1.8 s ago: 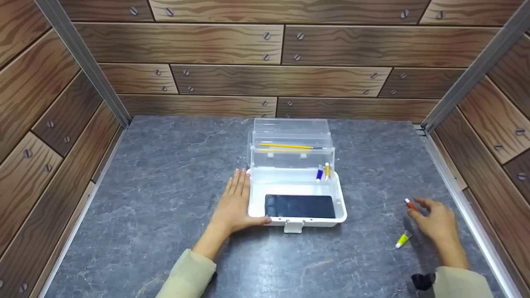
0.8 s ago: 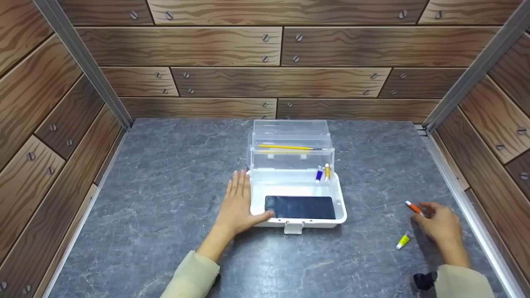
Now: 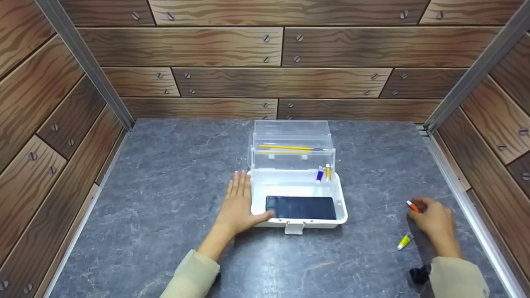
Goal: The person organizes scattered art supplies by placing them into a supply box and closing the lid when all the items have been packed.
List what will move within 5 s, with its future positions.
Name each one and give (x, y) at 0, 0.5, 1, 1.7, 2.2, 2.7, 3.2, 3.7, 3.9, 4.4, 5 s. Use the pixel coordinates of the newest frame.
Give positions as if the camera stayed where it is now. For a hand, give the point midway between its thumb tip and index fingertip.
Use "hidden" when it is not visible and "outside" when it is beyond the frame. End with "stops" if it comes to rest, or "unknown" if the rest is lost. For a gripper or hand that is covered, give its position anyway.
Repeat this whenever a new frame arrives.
orange paint tube: (413, 207) (412, 207) (410, 208) (398, 203) (377, 190) (362, 179) (348, 176) (341, 172) (340, 171) (333, 169) (322, 167)
right hand: (413, 207) (412, 208) (410, 209) (400, 200) (381, 188) (367, 178) (353, 175) (346, 172) (345, 171) (338, 168) (326, 167)

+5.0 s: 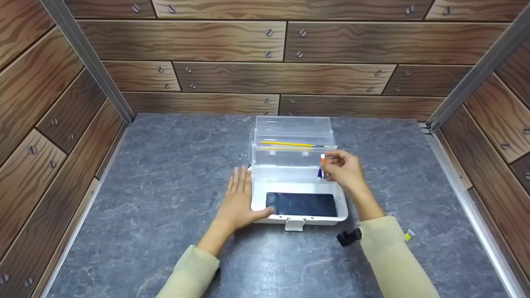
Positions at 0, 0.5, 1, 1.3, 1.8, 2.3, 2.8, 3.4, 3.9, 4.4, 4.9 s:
orange paint tube: (323, 164) (316, 164) (315, 164) (314, 165) (312, 169) stops
right hand: (328, 164) (322, 164) (320, 164) (320, 163) (319, 164) (321, 164) (339, 168) (367, 186) (397, 208) (413, 227) (400, 225)

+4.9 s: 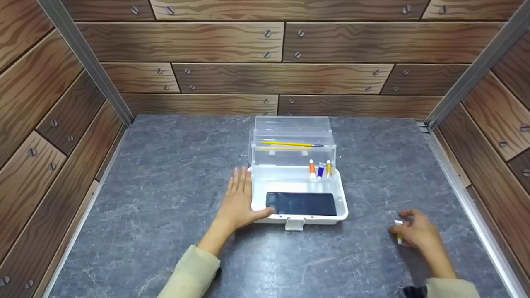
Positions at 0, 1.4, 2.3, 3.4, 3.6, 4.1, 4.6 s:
yellow-green paint tube: (399, 233) (385, 217) (382, 220) (332, 169) (322, 166) (307, 162) (304, 165)
right hand: (399, 223) (387, 219) (384, 217) (336, 172) (327, 166) (312, 162) (308, 164)

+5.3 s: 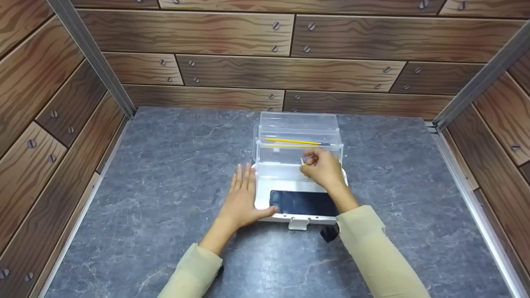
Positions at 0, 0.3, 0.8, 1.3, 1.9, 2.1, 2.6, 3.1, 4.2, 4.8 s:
white supply box with clear lid: (300, 178) (300, 178) (300, 178) (300, 178) (300, 178) (299, 177) (299, 177) (300, 177) (299, 167) (299, 168)
right hand: (310, 165) (312, 166) (328, 163) (349, 151) (346, 147) (342, 147) (340, 145) (343, 144) (348, 139) (359, 131)

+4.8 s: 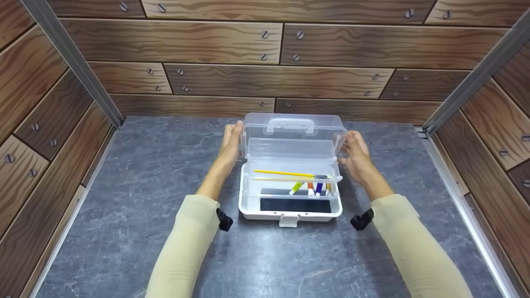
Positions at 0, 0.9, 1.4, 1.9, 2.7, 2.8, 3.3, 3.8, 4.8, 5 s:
white supply box with clear lid: (291, 177) (291, 178) (291, 182) (291, 186) stops
left hand: (251, 132) (270, 128) (287, 143) (288, 165) (290, 185) (290, 187) (290, 195) (288, 198) (302, 193) (309, 190)
right hand: (350, 139) (328, 134) (328, 145) (327, 163) (322, 186) (322, 188) (320, 198) (319, 202) stops

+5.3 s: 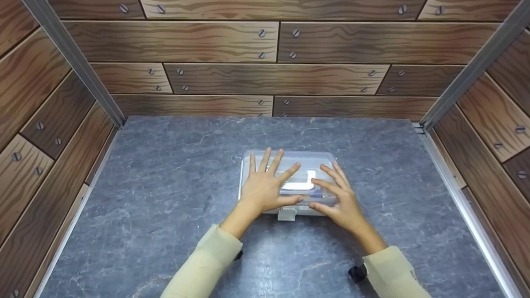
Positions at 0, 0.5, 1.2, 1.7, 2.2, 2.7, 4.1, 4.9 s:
right hand: (318, 196) (340, 214) (317, 214) (314, 212) (311, 220) (315, 218) (314, 197) (309, 194)

